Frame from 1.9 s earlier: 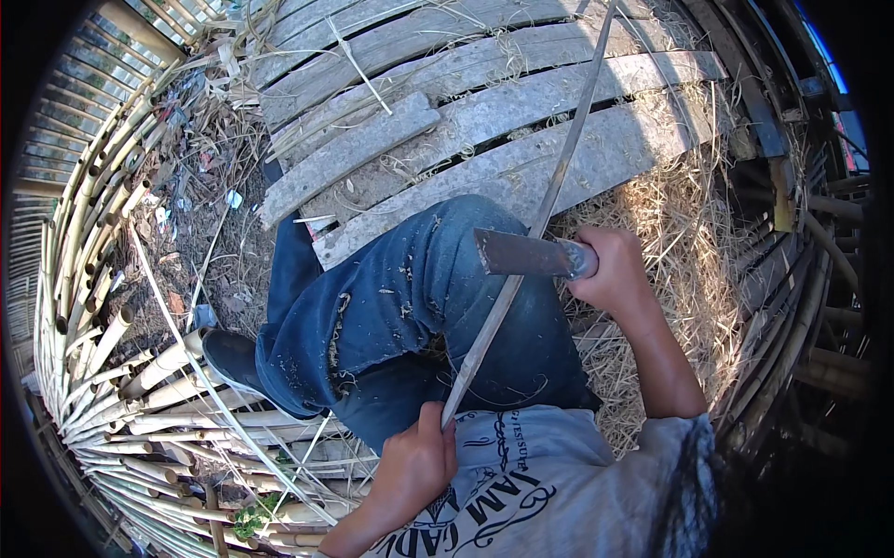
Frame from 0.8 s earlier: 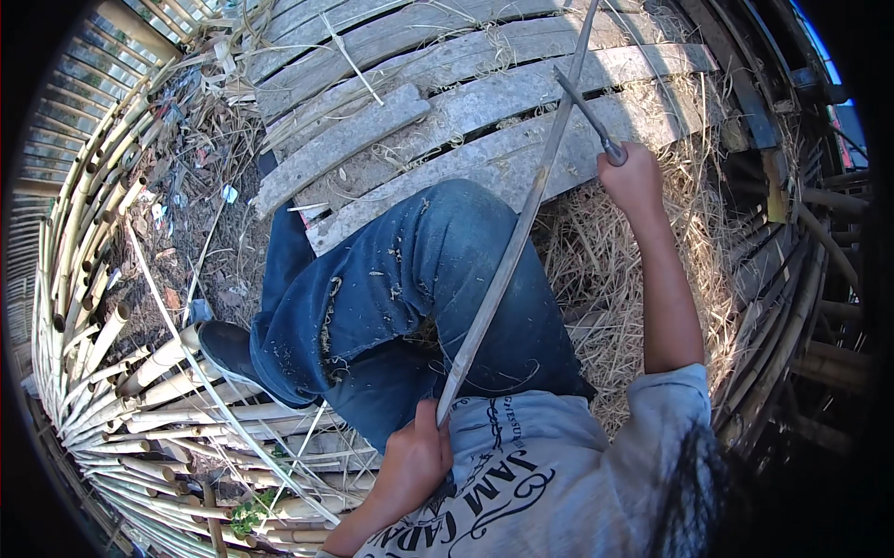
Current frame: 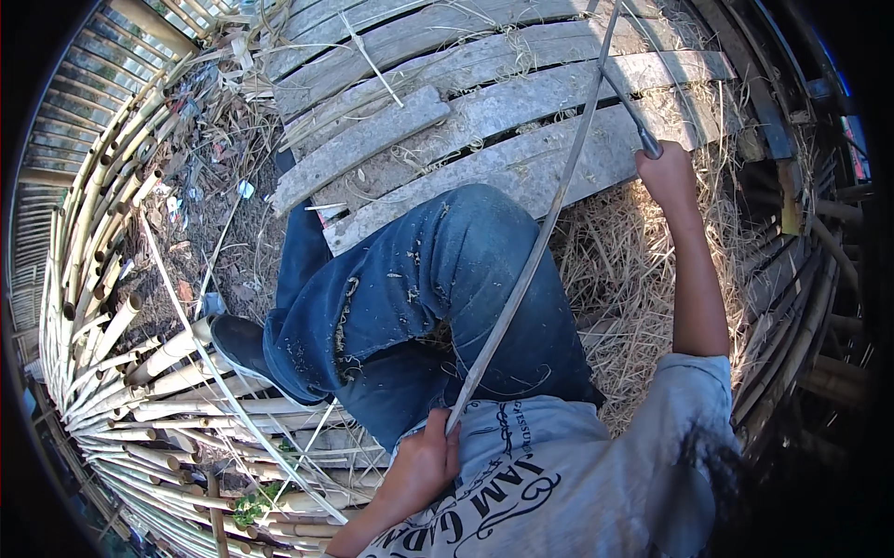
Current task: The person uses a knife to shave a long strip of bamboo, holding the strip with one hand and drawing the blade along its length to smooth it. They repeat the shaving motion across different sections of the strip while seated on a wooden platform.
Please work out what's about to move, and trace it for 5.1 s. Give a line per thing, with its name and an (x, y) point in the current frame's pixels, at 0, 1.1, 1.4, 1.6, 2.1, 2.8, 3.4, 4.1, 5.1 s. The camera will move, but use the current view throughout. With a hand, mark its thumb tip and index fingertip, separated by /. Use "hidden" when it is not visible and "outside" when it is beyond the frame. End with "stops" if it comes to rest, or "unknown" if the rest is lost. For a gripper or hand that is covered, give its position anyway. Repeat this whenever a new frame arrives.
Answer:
long bamboo strip: (555, 209) (542, 175) (550, 157) (540, 158) (554, 134) (533, 150) (540, 167) (532, 178) (526, 179)
broad steel knife: (636, 116) (617, 77) (589, 101) (584, 122) (583, 151) (534, 206) (576, 76) (560, 159) (557, 148)
left hand: (455, 428)/(445, 420) (449, 427)/(445, 423) (446, 426)/(436, 399) (441, 423)/(441, 424) (454, 386)/(465, 394) (465, 391)/(470, 395) (462, 414)/(468, 416) (449, 416)/(458, 420) (445, 426)/(450, 425)
right hand: (637, 154)/(645, 166) (623, 108)/(631, 112) (603, 122)/(613, 122) (591, 147)/(605, 150) (582, 183)/(589, 187) (562, 217)/(569, 206) (591, 105)/(597, 103) (583, 172)/(589, 168) (582, 152)/(589, 150)

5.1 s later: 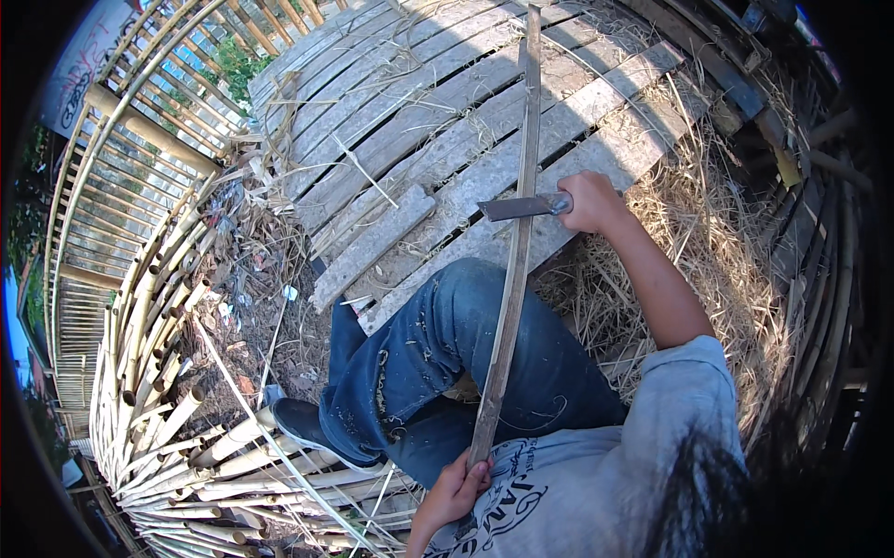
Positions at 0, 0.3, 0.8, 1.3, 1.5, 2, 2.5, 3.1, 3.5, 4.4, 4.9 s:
long bamboo strip: (521, 240) (542, 235) (505, 214) (493, 214) (493, 219) (495, 219) (489, 225) (487, 223) (510, 218) (503, 227) (507, 232)
broad steel knife: (545, 204) (575, 127) (517, 251) (523, 320) (497, 329) (495, 318) (508, 308) (511, 280) (558, 249) (581, 215) (512, 297)
left hand: (484, 464)/(490, 464) (484, 472)/(491, 469) (478, 441)/(491, 446) (468, 400)/(496, 417) (471, 385)/(493, 405) (470, 387)/(491, 401) (486, 386)/(500, 401) (491, 390)/(506, 404) (497, 394)/(513, 413) (494, 404)/(506, 417) (492, 405)/(498, 414)
right hand: (566, 201)/(574, 197) (591, 156)/(600, 155) (533, 266)/(542, 261) (526, 326)/(540, 312) (503, 361)/(541, 318) (495, 349)/(539, 319) (513, 336)/(554, 286) (522, 285)/(565, 246) (556, 274)/(596, 256) (577, 231)/(608, 236) (518, 321)/(552, 269)

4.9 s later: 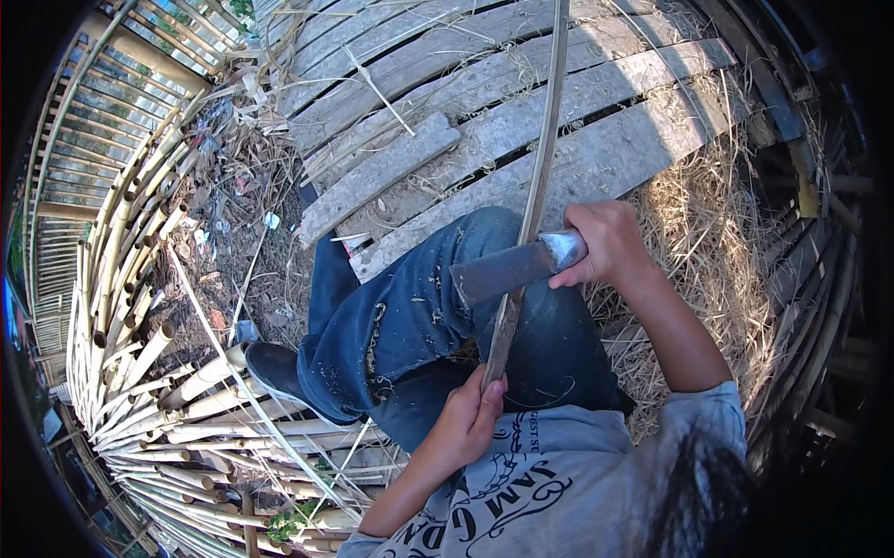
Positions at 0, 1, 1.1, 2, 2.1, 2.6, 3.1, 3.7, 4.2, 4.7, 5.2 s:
long bamboo strip: (539, 184) (559, 204) (556, 203) (545, 205) (541, 204) (542, 210) (538, 203) (544, 195) (545, 211) (554, 211) (559, 198)
broad steel knife: (536, 259) (557, 279) (552, 280) (552, 272) (548, 267) (538, 271) (539, 255) (567, 237) (585, 172) (566, 255) (616, 184)
left hand: (500, 380)/(503, 389) (503, 391)/(498, 393) (503, 393)/(497, 394) (508, 387)/(508, 389) (510, 388)/(510, 389) (506, 393)/(507, 407) (508, 389)/(511, 399) (496, 396)/(496, 407) stops
right hand: (542, 290)/(583, 235) (559, 312)/(602, 265) (558, 312)/(600, 262) (558, 302)/(598, 252) (559, 281)/(596, 231) (554, 287)/(594, 251) (553, 281)/(587, 219) (576, 264)/(606, 247) (585, 210)/(619, 206) (570, 282)/(608, 242) (626, 192)/(626, 221)

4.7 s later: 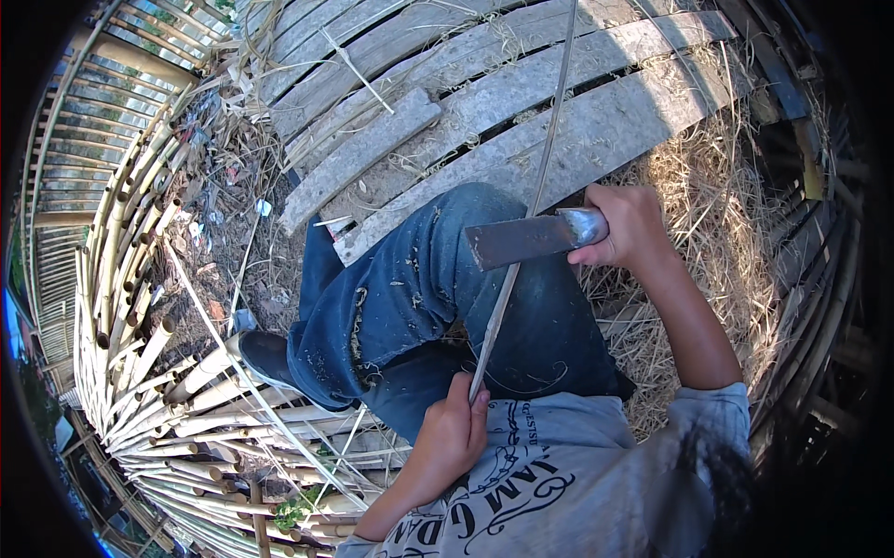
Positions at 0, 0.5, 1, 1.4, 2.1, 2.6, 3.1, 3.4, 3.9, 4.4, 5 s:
long bamboo strip: (539, 187) (544, 174) (563, 173) (566, 179) (575, 193) (570, 200) (569, 203) (569, 212) (571, 219) (570, 229) (566, 230)
broad steel knife: (553, 233) (608, 159) (641, 129) (632, 156) (630, 150) (627, 163) (634, 144) (643, 144) (637, 162) (648, 165) (646, 148)
left hand: (483, 393)/(480, 393) (483, 389)/(481, 396) (444, 414)/(432, 422) (465, 426)/(460, 430) (468, 432)/(465, 432) stops
right hand: (557, 262)/(598, 219) (618, 166)/(619, 197) (638, 162)/(636, 184) (635, 180)/(639, 212) (635, 172)/(645, 207) (640, 169)/(647, 209) (638, 173)/(641, 207) (649, 165)/(647, 202) (645, 183)/(647, 220) (647, 187)/(649, 218) (648, 175)/(651, 209)

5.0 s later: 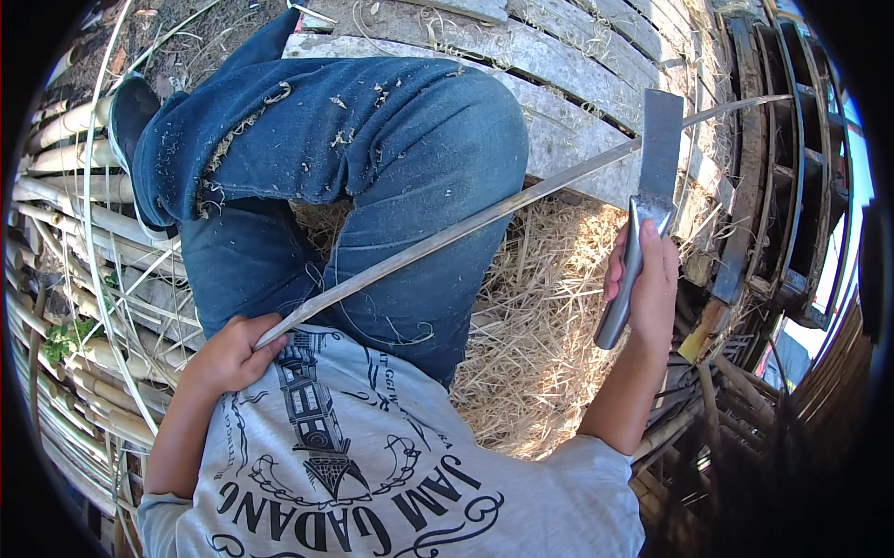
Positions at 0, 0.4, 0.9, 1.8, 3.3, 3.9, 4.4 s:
long bamboo strip: (511, 204) (512, 198) (515, 197) (514, 201) (487, 204) (478, 212) (471, 212)
broad steel knife: (652, 201) (623, 213) (611, 220) (633, 216) (533, 245) (536, 245) (537, 252)
right hand: (640, 219)/(611, 247) (620, 228)/(591, 257) (607, 232)/(582, 262) (609, 235)/(583, 259) (527, 266)/(514, 283) (494, 276)/(482, 289) (518, 277)/(506, 291)

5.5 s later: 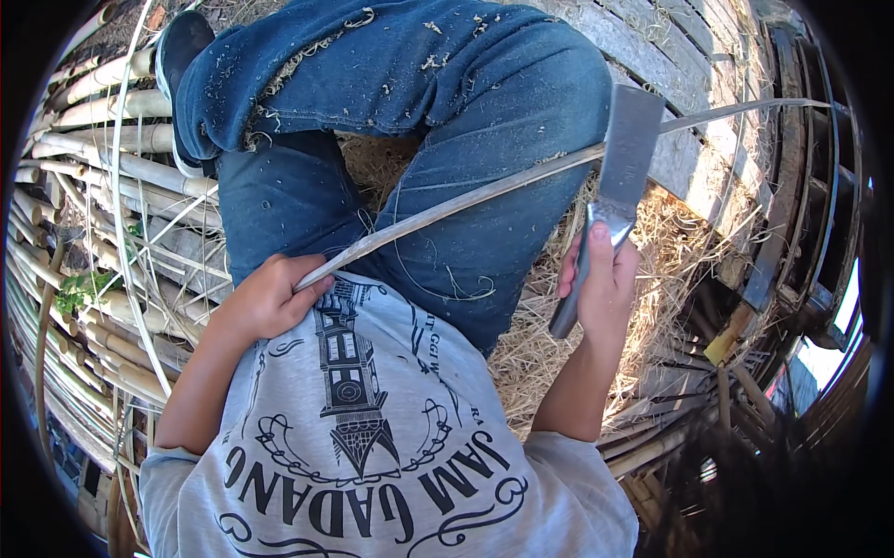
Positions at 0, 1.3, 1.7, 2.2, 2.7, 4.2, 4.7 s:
long bamboo strip: (548, 169) (539, 177) (536, 182) (516, 187) stops
broad steel knife: (615, 204) (513, 239) (526, 234) (442, 261) (503, 247) (467, 255) (486, 250)
left hand: (328, 279)/(318, 286) (333, 277)/(322, 282) (335, 275)/(324, 279) (337, 276)/(328, 279) (340, 276)/(335, 279) (341, 276)/(327, 286) (346, 283)/(326, 294)
right hand: (586, 224)/(568, 248) (498, 268)/(501, 276) (502, 266)/(508, 273) (447, 295)/(456, 296) (488, 275)/(488, 277) (459, 288)/(472, 289) (475, 280)/(476, 280)

